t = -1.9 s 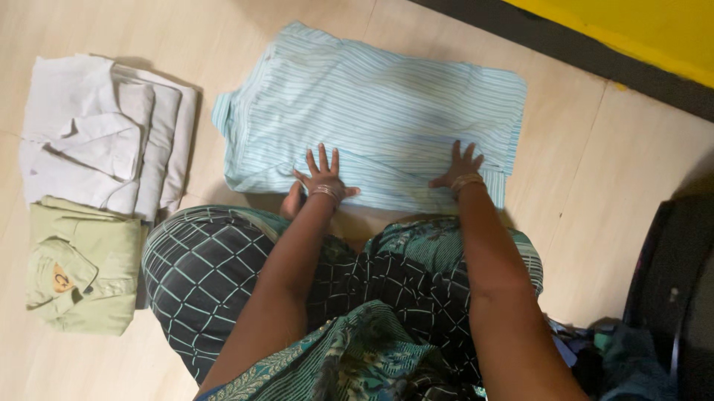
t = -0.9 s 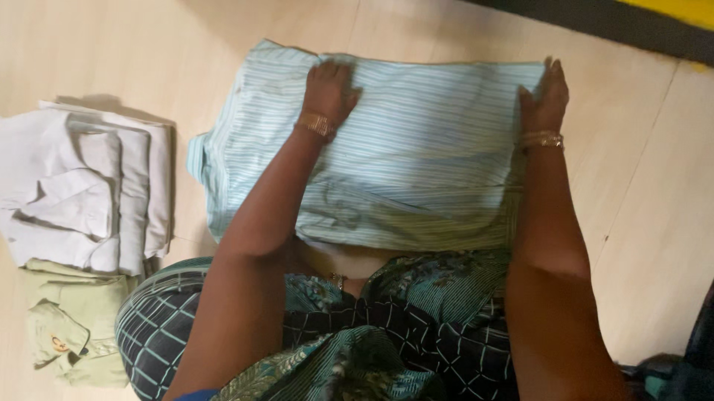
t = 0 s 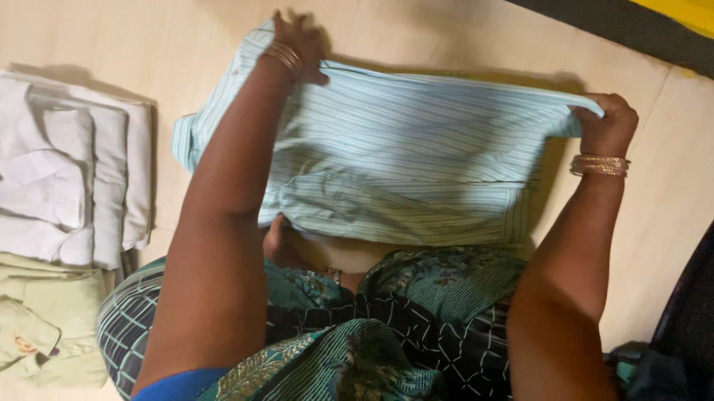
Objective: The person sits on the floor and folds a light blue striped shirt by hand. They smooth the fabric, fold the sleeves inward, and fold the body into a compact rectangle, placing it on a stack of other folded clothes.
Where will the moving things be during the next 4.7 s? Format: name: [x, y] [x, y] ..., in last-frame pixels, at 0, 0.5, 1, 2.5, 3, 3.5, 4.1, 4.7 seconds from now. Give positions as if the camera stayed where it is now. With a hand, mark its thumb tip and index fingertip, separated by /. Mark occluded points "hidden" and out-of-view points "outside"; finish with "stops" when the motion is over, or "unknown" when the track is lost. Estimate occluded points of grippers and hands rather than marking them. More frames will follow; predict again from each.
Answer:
light blue striped shirt: [385, 154] [379, 157] [381, 182] [320, 205] [352, 229] [371, 218] [383, 181] [384, 177]
left hand: [324, 83]/[317, 63] [269, 52]/[256, 27] [282, 187]/[280, 162] [284, 137]/[285, 126] [277, 150]/[279, 142] [285, 150]/[280, 137] [278, 137]/[276, 128] [281, 131]/[261, 113]
right hand: [574, 111]/[577, 103] [581, 127]/[586, 126] [529, 172]/[533, 159] [658, 173]/[656, 180] [529, 304]/[532, 258] [580, 293]/[592, 290] [567, 151]/[570, 149] [538, 147]/[556, 127]

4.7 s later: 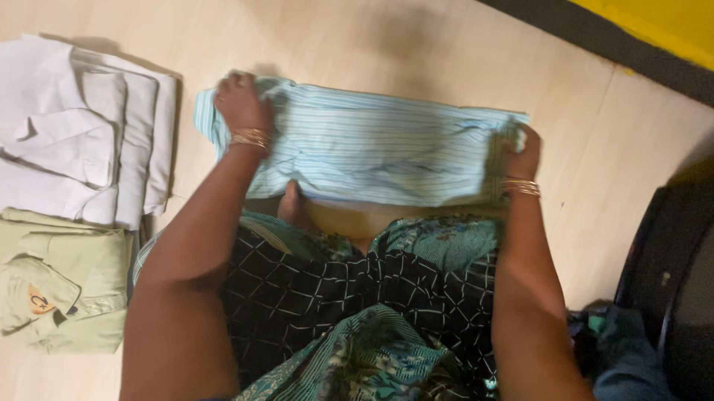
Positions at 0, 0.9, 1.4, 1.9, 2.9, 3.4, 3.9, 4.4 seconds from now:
light blue striped shirt: [374, 145] [372, 124] [384, 111] [381, 108] [373, 102] [379, 110] [393, 111] [388, 105]
left hand: [273, 104]/[255, 84] [254, 116]/[210, 66] [271, 80]/[247, 75] [263, 84]/[263, 66] [261, 62]/[260, 65] [248, 66]/[230, 58] [367, 115]/[335, 86] [307, 99]/[290, 78]
right hand: [505, 142]/[520, 126] [455, 163]/[484, 127] [473, 139]/[488, 111] [481, 129]/[483, 116] [500, 112]/[494, 101] [502, 120]/[497, 117] [447, 139]/[471, 104] [476, 121]/[480, 113]

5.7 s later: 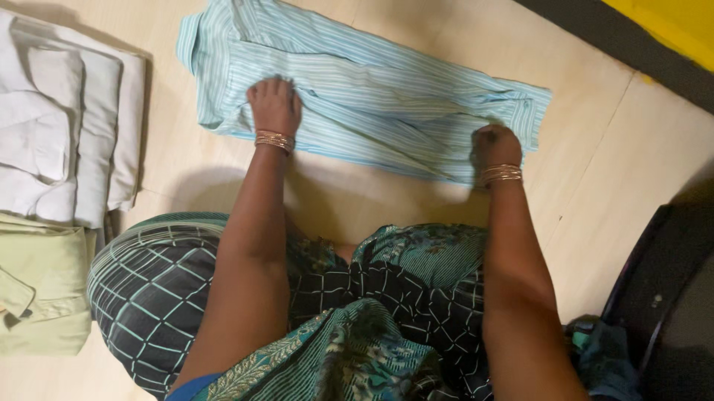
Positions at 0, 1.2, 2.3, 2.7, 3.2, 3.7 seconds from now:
light blue striped shirt: [368, 95] [390, 106] [397, 114] [381, 107] [372, 107] [366, 109]
left hand: [300, 94]/[291, 85] [337, 133]/[338, 112] [344, 102]/[339, 91] [346, 120]/[312, 89] [321, 114]/[283, 85] [316, 114]/[276, 86]
right hand: [476, 135]/[476, 132] [432, 154]/[441, 128] [483, 151]/[489, 145] [473, 159]/[484, 143] [483, 158]/[497, 152] [506, 165]/[519, 159]

